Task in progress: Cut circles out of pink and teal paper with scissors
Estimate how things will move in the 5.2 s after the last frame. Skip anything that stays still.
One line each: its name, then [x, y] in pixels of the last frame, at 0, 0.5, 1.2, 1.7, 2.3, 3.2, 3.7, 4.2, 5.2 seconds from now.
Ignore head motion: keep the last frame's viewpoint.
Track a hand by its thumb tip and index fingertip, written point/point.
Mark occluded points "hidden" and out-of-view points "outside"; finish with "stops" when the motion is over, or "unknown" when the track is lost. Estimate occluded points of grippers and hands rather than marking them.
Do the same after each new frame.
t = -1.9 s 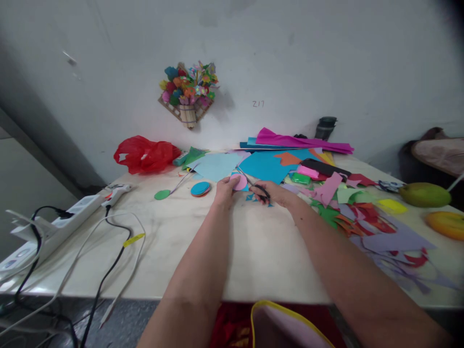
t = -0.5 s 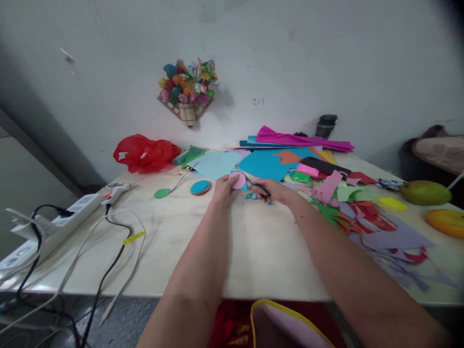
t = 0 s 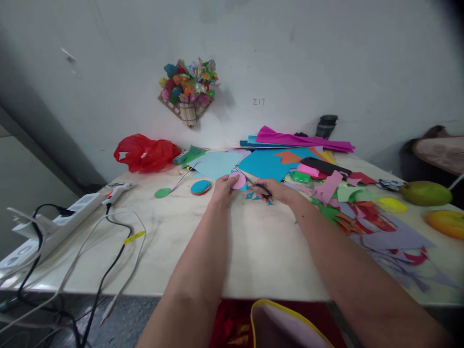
black-handled scissors: [255, 185] [256, 185] [256, 185] [257, 185] [257, 185] [260, 185] [261, 186] [263, 187] [257, 175]
left hand: [241, 175]/[238, 176] [241, 175]/[238, 176] [241, 175]/[238, 176] [240, 176]/[238, 177] [240, 176]/[238, 177] [240, 178]/[239, 179] [241, 180]/[240, 181] [241, 180]/[241, 182] [249, 184]/[247, 185]
right hand: [251, 189]/[252, 192] [252, 190]/[251, 192] [252, 186]/[252, 191] [252, 189]/[252, 192] [253, 190]/[254, 191] [257, 190]/[256, 192] [259, 191]/[256, 193] [259, 192]/[262, 195] [245, 185]/[251, 177]

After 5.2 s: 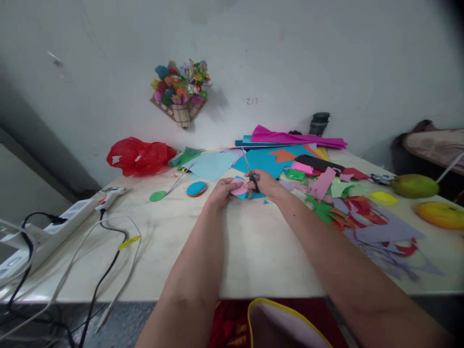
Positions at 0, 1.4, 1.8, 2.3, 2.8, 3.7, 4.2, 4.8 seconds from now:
black-handled scissors: [252, 175] [254, 169] [253, 171] [259, 182] [259, 184] [253, 182] stops
pink paper circle with teal paper backing: [239, 188] [240, 177] [235, 177] [226, 177] [228, 178] [235, 177] stops
left hand: [244, 184]/[242, 185] [246, 174]/[243, 177] [241, 173]/[236, 175] [230, 172]/[227, 173] [233, 173]/[229, 173] [241, 175]/[237, 176] stops
right hand: [240, 185]/[246, 177] [245, 175]/[248, 170] [242, 176]/[248, 172] [253, 184]/[257, 190] [253, 186]/[256, 192] [245, 183]/[250, 189] stops

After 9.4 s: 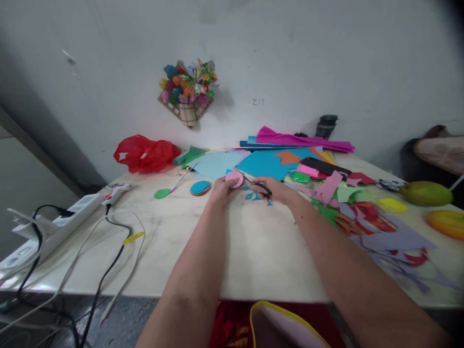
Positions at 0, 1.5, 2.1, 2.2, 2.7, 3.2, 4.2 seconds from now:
black-handled scissors: [254, 183] [254, 184] [254, 184] [254, 184] [254, 183] [262, 175] [260, 171]
pink paper circle with teal paper backing: [234, 179] [236, 180] [236, 180] [236, 180] [235, 179] [242, 184] [245, 180]
left hand: [240, 179]/[238, 177] [241, 181]/[239, 178] [241, 180]/[239, 178] [241, 180]/[239, 178] [240, 180]/[239, 177] [248, 187]/[247, 185] [251, 181]/[249, 180]
right hand: [249, 184]/[250, 187] [248, 185]/[250, 187] [247, 186]/[251, 185] [247, 186]/[251, 185] [248, 187]/[251, 184] [251, 182]/[256, 177] [249, 175]/[256, 169]

